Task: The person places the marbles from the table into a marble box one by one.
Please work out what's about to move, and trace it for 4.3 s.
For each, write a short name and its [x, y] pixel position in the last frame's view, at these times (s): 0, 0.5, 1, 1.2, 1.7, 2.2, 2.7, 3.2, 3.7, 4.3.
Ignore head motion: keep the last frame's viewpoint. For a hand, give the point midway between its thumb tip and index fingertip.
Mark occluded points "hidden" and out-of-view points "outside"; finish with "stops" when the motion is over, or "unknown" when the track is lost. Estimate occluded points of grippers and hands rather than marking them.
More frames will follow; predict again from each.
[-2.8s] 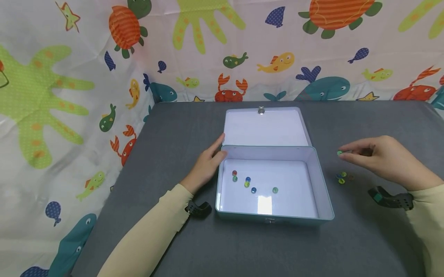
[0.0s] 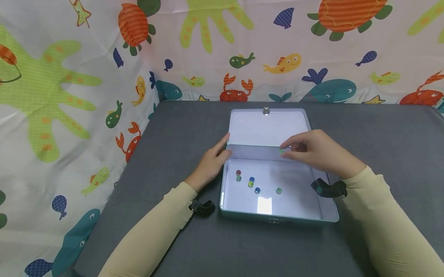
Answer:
pale green marble: [282, 152] [269, 152] [260, 152] [258, 155] [255, 165] [258, 170] [257, 171] [258, 176] stops
right hand: [283, 155] [269, 155] [262, 156] [259, 159] [256, 169] [259, 172] [259, 171] [260, 170] [261, 169] [261, 163]

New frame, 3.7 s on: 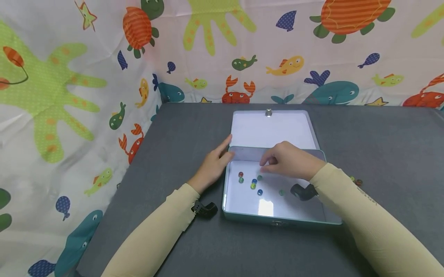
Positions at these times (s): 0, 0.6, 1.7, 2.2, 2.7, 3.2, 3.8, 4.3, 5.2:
right hand: [263, 170] [263, 165] [293, 156] [301, 156] [316, 156] [328, 159] [343, 162] [351, 174] [353, 179]

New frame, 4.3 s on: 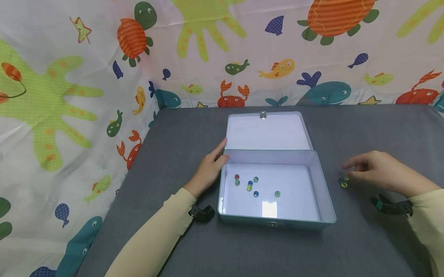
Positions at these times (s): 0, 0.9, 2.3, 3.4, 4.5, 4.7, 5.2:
yellow-green marble: [346, 178] [345, 178] [338, 153] [325, 146] [300, 140] [295, 140] [277, 139]
right hand: [344, 172] [346, 178] [339, 156] [326, 148] [301, 144] [296, 144] [279, 143]

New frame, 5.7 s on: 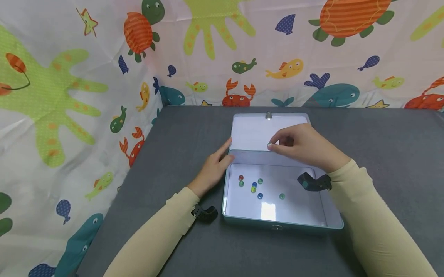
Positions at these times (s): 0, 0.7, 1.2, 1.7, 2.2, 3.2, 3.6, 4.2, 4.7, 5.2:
yellow-green marble: [270, 145] [257, 163] [256, 169] [255, 176] [255, 181] stops
right hand: [271, 149] [258, 166] [257, 172] [257, 173] [258, 173] [258, 166] [259, 163] [260, 158] [269, 156] [283, 156]

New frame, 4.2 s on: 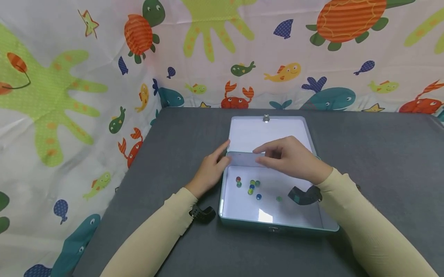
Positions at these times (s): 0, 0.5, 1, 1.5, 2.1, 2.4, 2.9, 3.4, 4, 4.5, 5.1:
right hand: [258, 159] [267, 157] [281, 158] [295, 157] [305, 158] [313, 157] [325, 160] [335, 167] [349, 180] [357, 185] [356, 186]

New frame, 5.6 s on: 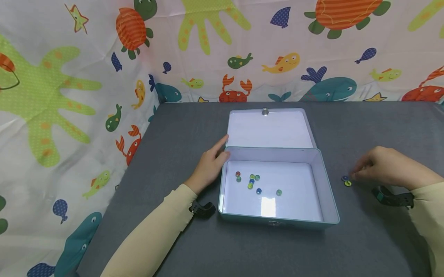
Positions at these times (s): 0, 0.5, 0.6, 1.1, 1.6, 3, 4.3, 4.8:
dark red marble: [352, 175] [346, 168] [344, 166] [340, 160] [333, 150] [303, 151] [283, 149] [269, 151]
right hand: [354, 176] [347, 169] [345, 168] [340, 161] [334, 151] [306, 153] [285, 152] [271, 154]

